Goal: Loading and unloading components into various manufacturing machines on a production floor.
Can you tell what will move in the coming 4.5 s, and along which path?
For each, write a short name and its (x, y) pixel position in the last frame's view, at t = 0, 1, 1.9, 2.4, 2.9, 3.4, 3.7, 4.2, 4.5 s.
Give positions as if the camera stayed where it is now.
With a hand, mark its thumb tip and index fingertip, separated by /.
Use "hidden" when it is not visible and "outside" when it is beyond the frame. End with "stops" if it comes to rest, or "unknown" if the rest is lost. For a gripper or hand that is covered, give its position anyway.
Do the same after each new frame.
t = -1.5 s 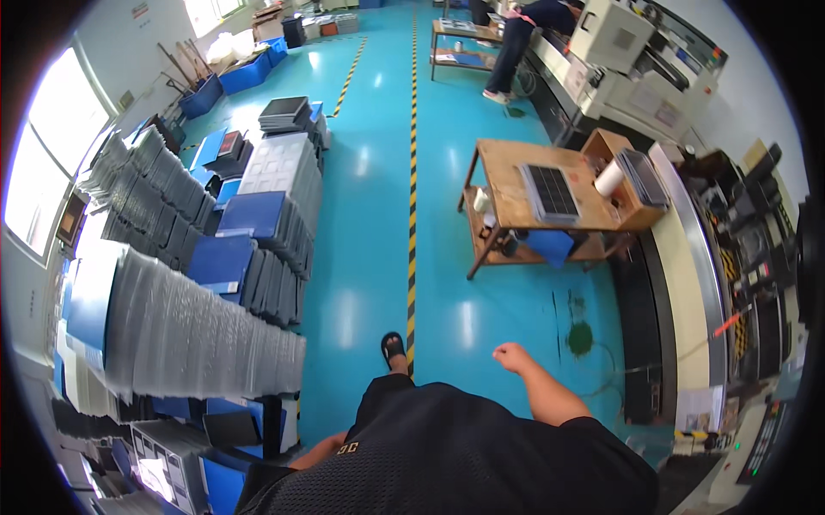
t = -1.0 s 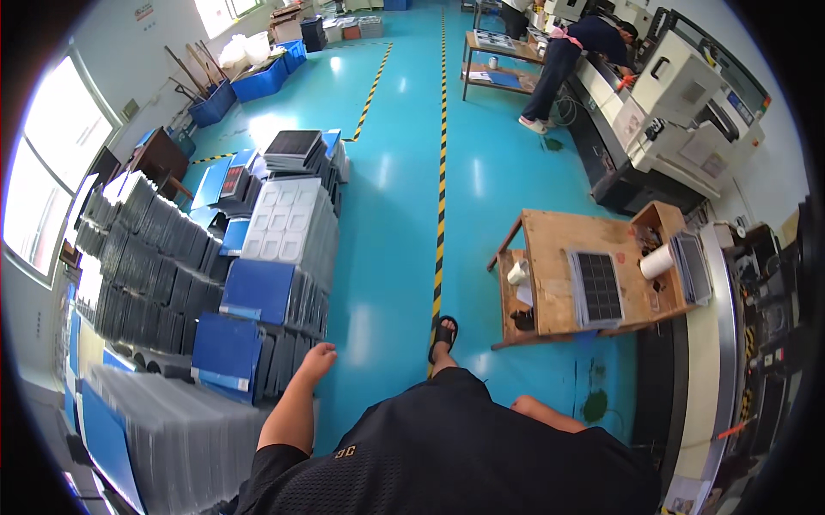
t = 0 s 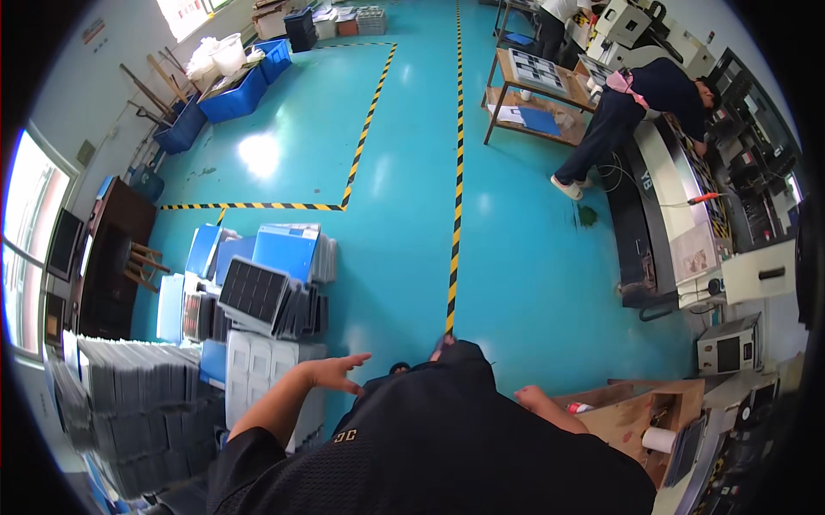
left hand: (359, 393)/(365, 354) (398, 70)/(412, 78) (395, 70)/(394, 77) (397, 26)/(396, 29) (411, 23)/(398, 22) (416, 12)/(415, 13) (433, 3)/(432, 6) outside outside
right hand: (511, 393)/(514, 398) (489, 152)/(492, 158) (469, 51)/(471, 55) (480, 55)/(481, 57) (486, 25)/(486, 28) (484, 18)/(484, 20) (478, 14)/(477, 16) (491, 7)/(491, 8) (484, 0)/(485, 2)

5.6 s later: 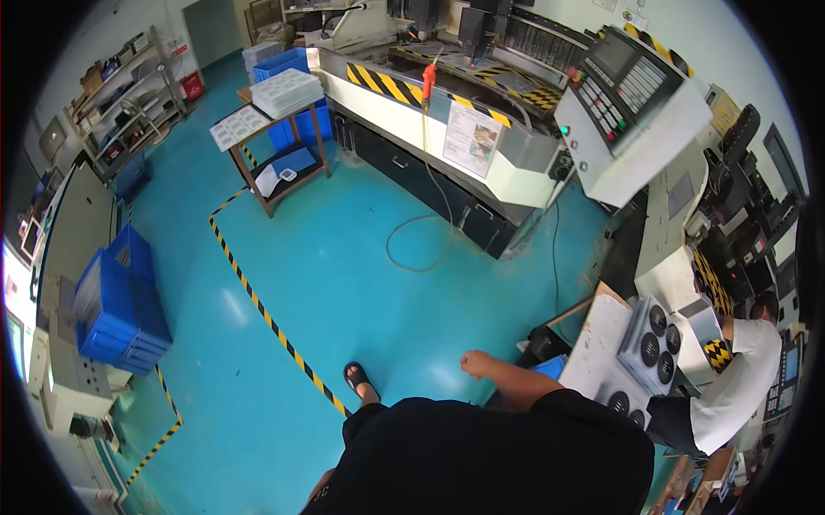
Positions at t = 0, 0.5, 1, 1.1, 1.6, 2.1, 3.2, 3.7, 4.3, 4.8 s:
orange air blow gun: (429, 79) (429, 79) (431, 80) (419, 76) (324, 73) (378, 67) (462, 73) (429, 36) (408, 34) (430, 46)
left hand: (345, 466)/(345, 465) (263, 289)/(266, 291) (272, 271)/(274, 270) (274, 245)/(275, 247) (284, 103)/(285, 105) (317, 72)/(320, 72) (348, 57)/(344, 60) stops
right hand: (460, 367)/(464, 371) (385, 277)/(384, 300) (423, 91)/(442, 84) (417, 84)/(431, 83) (325, 81)/(338, 80) (374, 77)/(379, 82) (464, 80)/(461, 87) (430, 42)/(434, 50) (410, 42)/(416, 45) (431, 53)/(438, 56)

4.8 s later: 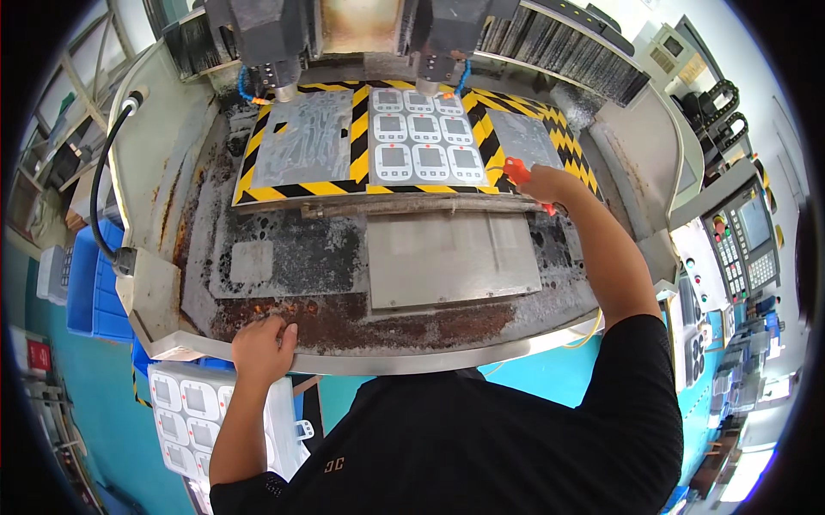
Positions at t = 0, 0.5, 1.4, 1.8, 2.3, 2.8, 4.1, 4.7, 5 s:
orange air blow gun: (520, 175) (456, 232) (408, 194) (497, 213) (489, 339) (443, 264) (499, 239) (556, 289) (580, 326)
sheet of nine white panels with button cutouts: (424, 134) (424, 134) (424, 134) (424, 134) (424, 134) (424, 134) (427, 199) stops
left hand: (291, 326)/(283, 329) (292, 326)/(281, 329) (290, 325)/(281, 330) (289, 328)/(281, 331) (291, 328)/(283, 324) (363, 295)/(357, 285) (371, 252)/(368, 260) stops
right hand: (519, 189)/(537, 192) (467, 237)/(479, 230) (420, 204)/(431, 198) (498, 228)/(511, 222) (504, 354)/(516, 330) (458, 279)/(477, 262) (509, 255)/(519, 248) (565, 288)/(575, 286) (585, 341)/(596, 337)

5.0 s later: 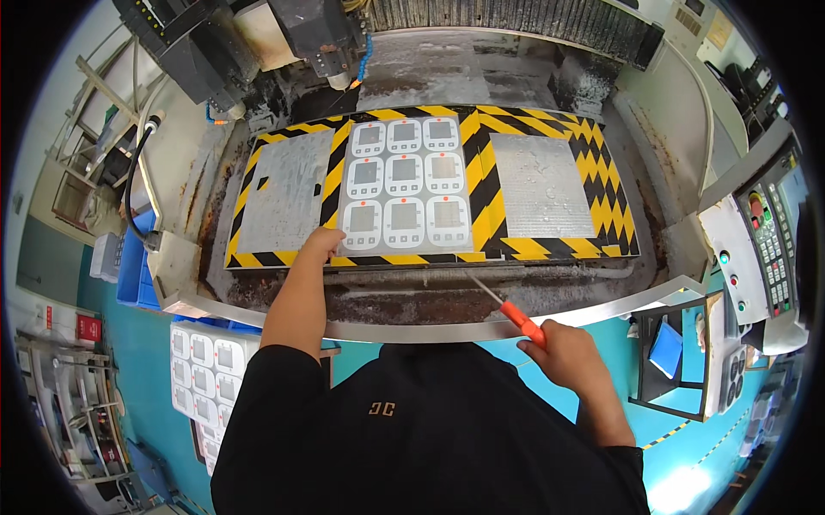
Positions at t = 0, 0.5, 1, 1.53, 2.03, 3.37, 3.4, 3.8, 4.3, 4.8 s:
orange air blow gun: (523, 323) (547, 205) (385, 296) (260, 388) (273, 377) (406, 294) (412, 293) (498, 291) (475, 192) (374, 174)
sheet of nine white panels with button cutouts: (405, 180) (389, 191) (156, 452) (227, 472) (221, 470) (189, 411) stops
left hand: (345, 232)/(341, 239) (350, 210)/(352, 203) (181, 477)/(174, 467) (283, 504)/(283, 501) (269, 493)/(264, 496) (244, 354)/(226, 346) stops
right hand: (525, 343)/(548, 341) (545, 229)/(554, 230) (386, 321)/(391, 310) (263, 404)/(276, 392) (281, 398)/(295, 396) (414, 311)/(434, 304) (421, 312)/(442, 305) (500, 315)/(521, 312) (463, 221)/(485, 220) (373, 182)/(393, 184)

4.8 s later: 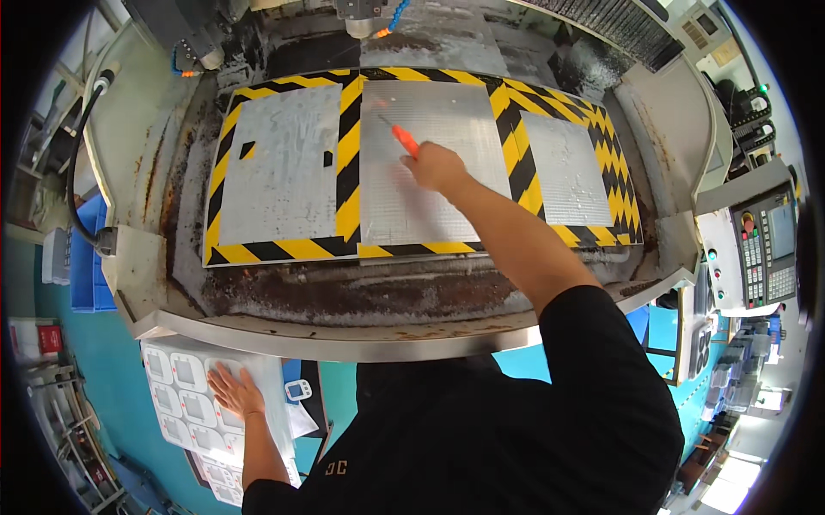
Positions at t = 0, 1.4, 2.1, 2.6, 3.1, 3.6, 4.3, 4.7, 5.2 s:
orange air blow gun: (406, 142) (549, 283) (439, 175) (505, 149) (549, 253) (513, 130) (649, 308) stops
sheet of nine white panels without button cutouts: (202, 399) (202, 399) (202, 399) (202, 399) (202, 399) (202, 399) (202, 399) (198, 407) (199, 420)
right hand: (408, 151)/(426, 155) (554, 304)/(571, 300) (452, 191)/(467, 185) (496, 168)/(513, 174) (549, 269)/(564, 265) (499, 155)/(515, 161) (626, 286)/(632, 287) (377, 381)/(384, 370) (236, 420)/(227, 404)

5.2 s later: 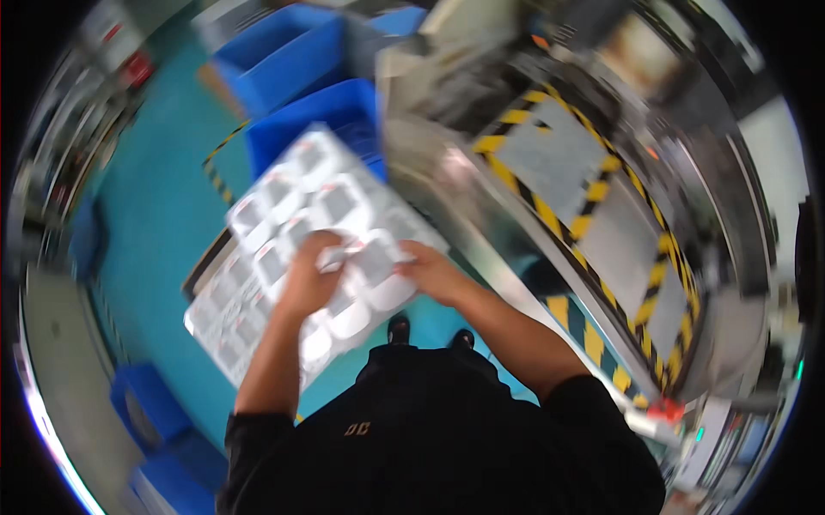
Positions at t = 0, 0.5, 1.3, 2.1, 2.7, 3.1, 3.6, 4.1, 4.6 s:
sheet of nine white panels without button cutouts: (316, 238) (587, 190) (635, 230) stops
left hand: (340, 261)/(339, 243) (501, 171)/(503, 154) (584, 218)/(582, 211) (567, 235)/(590, 223) unknown
right hand: (398, 269)/(391, 251) (628, 297)/(625, 278) (640, 291)/(638, 285) stops

